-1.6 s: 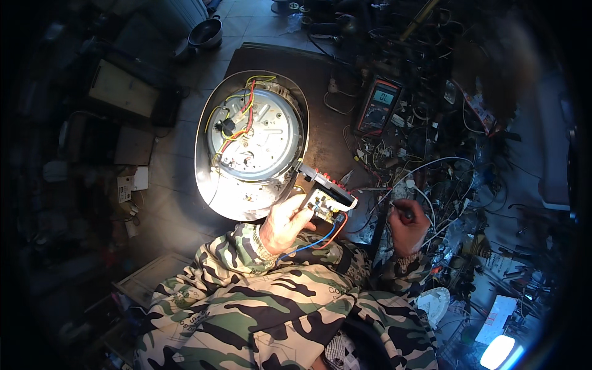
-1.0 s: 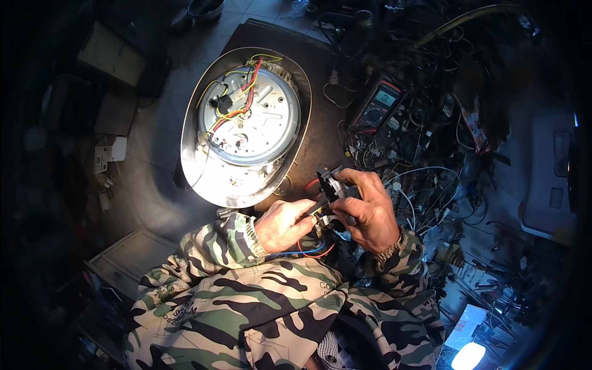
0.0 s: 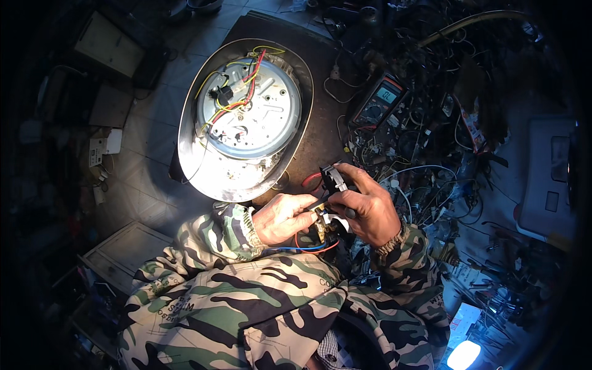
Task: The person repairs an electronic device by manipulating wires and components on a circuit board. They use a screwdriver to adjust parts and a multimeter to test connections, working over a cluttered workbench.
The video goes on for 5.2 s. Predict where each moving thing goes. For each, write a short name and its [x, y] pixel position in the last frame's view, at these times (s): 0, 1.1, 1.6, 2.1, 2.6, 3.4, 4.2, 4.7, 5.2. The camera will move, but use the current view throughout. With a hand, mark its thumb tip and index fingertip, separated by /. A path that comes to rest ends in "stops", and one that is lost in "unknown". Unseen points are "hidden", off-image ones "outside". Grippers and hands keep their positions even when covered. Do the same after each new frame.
circuit board assembly with black plastic panel and wires: [328, 203] [326, 195] [327, 195] [327, 196] [328, 196] [326, 194] [317, 180] stops
red-handled screwdriver: [349, 212] [380, 214] [377, 213] [374, 212] [370, 215] [372, 213] [360, 214] [349, 222] [344, 220]
left hand: [316, 216]/[319, 215] [313, 204]/[318, 199] [314, 205]/[318, 198] [314, 204]/[317, 198] [314, 205]/[319, 197] [314, 204]/[316, 198] [303, 198]/[307, 184] [303, 195]/[307, 176] [302, 192]/[306, 175]
right hand: [336, 210]/[334, 198] [383, 216]/[403, 214] [378, 214]/[398, 212] [374, 222]/[396, 211] [372, 222]/[391, 216] [373, 221]/[390, 208] [365, 227]/[378, 222] [354, 229]/[352, 228] [345, 229]/[345, 226]

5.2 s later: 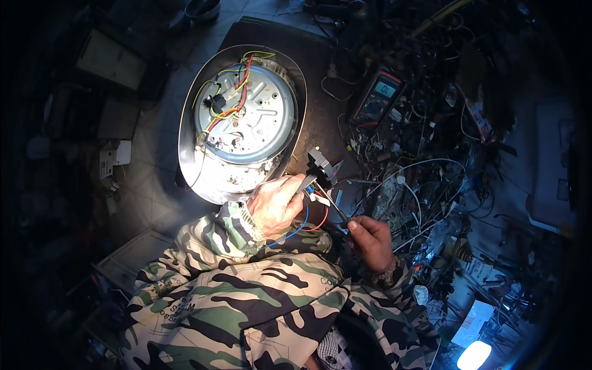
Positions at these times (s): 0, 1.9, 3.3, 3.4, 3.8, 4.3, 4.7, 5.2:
circuit board assembly with black plastic panel and wires: [317, 180] [303, 182] [306, 203] [309, 208] [320, 206] [330, 211] [316, 209] [333, 226]
red-handled screwdriver: [345, 219] [334, 221] [333, 254] [333, 259] [351, 260] [371, 259] [365, 271] [366, 278]
left hand: [300, 193]/[303, 176] [285, 194]/[287, 156] [300, 195]/[308, 182] [306, 198]/[310, 184] [319, 197]/[320, 188] [333, 197]/[330, 188] [315, 188]/[316, 182] [349, 203]/[347, 203]
right hand: [346, 228]/[347, 225] [341, 233]/[346, 216] [332, 267]/[345, 261] [331, 271]/[346, 266] [347, 273]/[362, 263] [364, 271]/[380, 262] [357, 278]/[375, 270] [360, 286]/[370, 284]

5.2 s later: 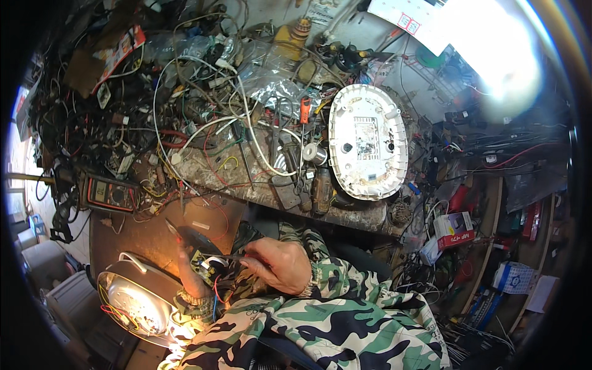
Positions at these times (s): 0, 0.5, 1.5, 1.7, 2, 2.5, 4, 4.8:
circuit board assembly with black plastic panel and wires: [205, 256] [237, 181] [252, 154] [265, 148] [272, 147] [274, 149] [278, 159] [257, 184]
red-handled screwdriver: [238, 258] [290, 187] [261, 163] [270, 158] [278, 155] [282, 158] [286, 168] [382, 182]
left hand: [177, 248]/[188, 237] [217, 176]/[212, 166] [240, 165]/[234, 144] [263, 161]/[252, 140] [276, 157]/[258, 134] [280, 157]/[257, 137] [277, 167]/[255, 142] [232, 164]/[237, 164]
right hand: [248, 264]/[251, 250] [305, 193]/[301, 181] [263, 168]/[264, 163] [276, 167]/[272, 161] [277, 160]/[274, 160] [279, 159]/[278, 164] [285, 173]/[282, 168] [388, 192]/[392, 188]

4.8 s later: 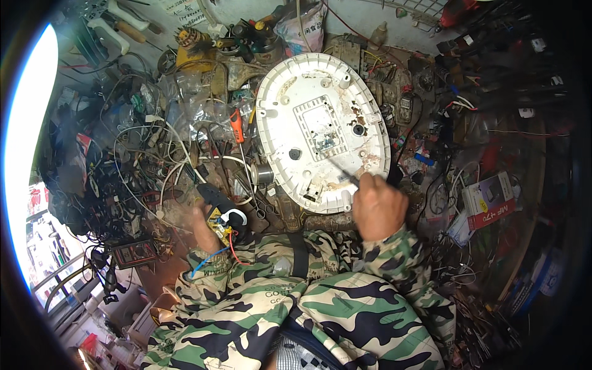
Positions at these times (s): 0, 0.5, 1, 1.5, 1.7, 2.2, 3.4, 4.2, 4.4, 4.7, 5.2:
circuit board assembly with black plastic panel and wires: [223, 213] [225, 217] [226, 216] [226, 213] [227, 213] [226, 216] [230, 213] [240, 222] [242, 223] [245, 222] [248, 225]
red-handled screwdriver: [351, 178] [352, 161] [354, 167] [361, 170] [352, 170] [335, 139] [362, 156] [243, 229] [240, 231] [239, 228] [235, 223]
left hand: [189, 209]/[203, 199] [193, 212]/[206, 203] [196, 210]/[206, 202] [197, 209]/[207, 201] [196, 209]/[208, 201] [195, 212]/[207, 204] [197, 206]/[216, 191] [215, 211]/[241, 197] [221, 213]/[249, 200] [225, 213]/[250, 197] [229, 206]/[251, 195]
right hand: [362, 188]/[365, 183] [366, 170]/[369, 166] [371, 177]/[372, 172] [377, 180]/[379, 179] [363, 178]/[366, 176] [335, 145]/[339, 138] [350, 169]/[343, 161] [246, 237]/[239, 228] [244, 237]/[234, 229] [245, 234]/[236, 226] [242, 231]/[234, 218]

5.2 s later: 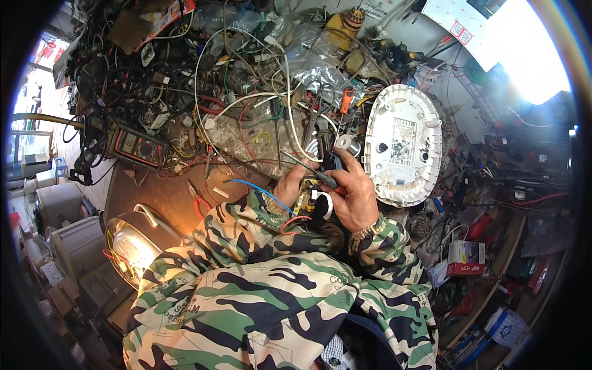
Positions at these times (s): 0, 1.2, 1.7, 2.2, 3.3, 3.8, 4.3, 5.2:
circuit board assembly with black plastic panel and wires: [317, 188] [313, 176] [315, 175] [317, 172] [318, 168] [312, 174] [310, 168] [314, 168]
red-handled screwdriver: [324, 178] [357, 200] [355, 197] [355, 200] [358, 196] [356, 197] [359, 197] [362, 197]
left hand: [300, 162]/[316, 164] [292, 151]/[310, 158] [292, 150]/[311, 153] [294, 151]/[307, 150] [296, 150]/[307, 147] [289, 153]/[300, 150] [292, 152]/[303, 151] [297, 152]/[303, 150]
right hand: [325, 188]/[327, 172] [366, 213]/[374, 201] [360, 210]/[370, 197] [365, 212]/[373, 200] [365, 212]/[377, 197] [364, 204]/[374, 193] [365, 205]/[375, 198] [369, 202]/[376, 199]

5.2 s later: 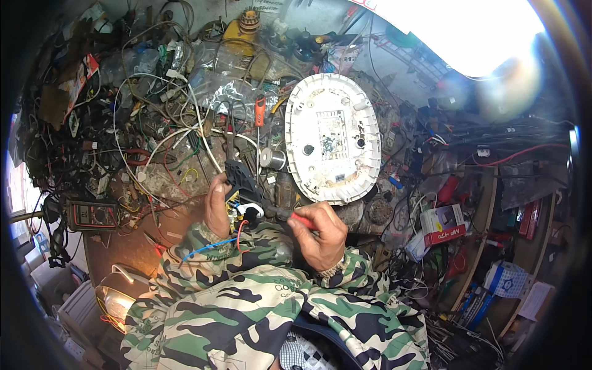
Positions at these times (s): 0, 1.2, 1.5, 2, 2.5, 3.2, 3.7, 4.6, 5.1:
circuit board assembly with black plastic panel and wires: [240, 191] [241, 193] [237, 192] [226, 196] [222, 199] [226, 198] [213, 205] [173, 268] [181, 280]
red-handled screwdriver: [286, 214] [286, 211] [290, 209] [356, 165] [341, 142] [340, 148] [367, 155] [280, 191] [238, 237]
left hand: [217, 183]/[228, 175] [221, 185]/[226, 174] [213, 182]/[224, 173] [198, 181]/[213, 174] [194, 186]/[205, 179] [197, 183]/[209, 177] [184, 194]/[202, 184] [148, 269]/[159, 260] [159, 281]/[168, 267]
right hand: [294, 217]/[302, 211] [294, 215]/[302, 209] [305, 211]/[311, 205] [346, 162]/[346, 160] [338, 147]/[337, 138] [339, 155]/[337, 145] [352, 153]/[351, 150] [273, 195]/[275, 193] [234, 244]/[238, 232]

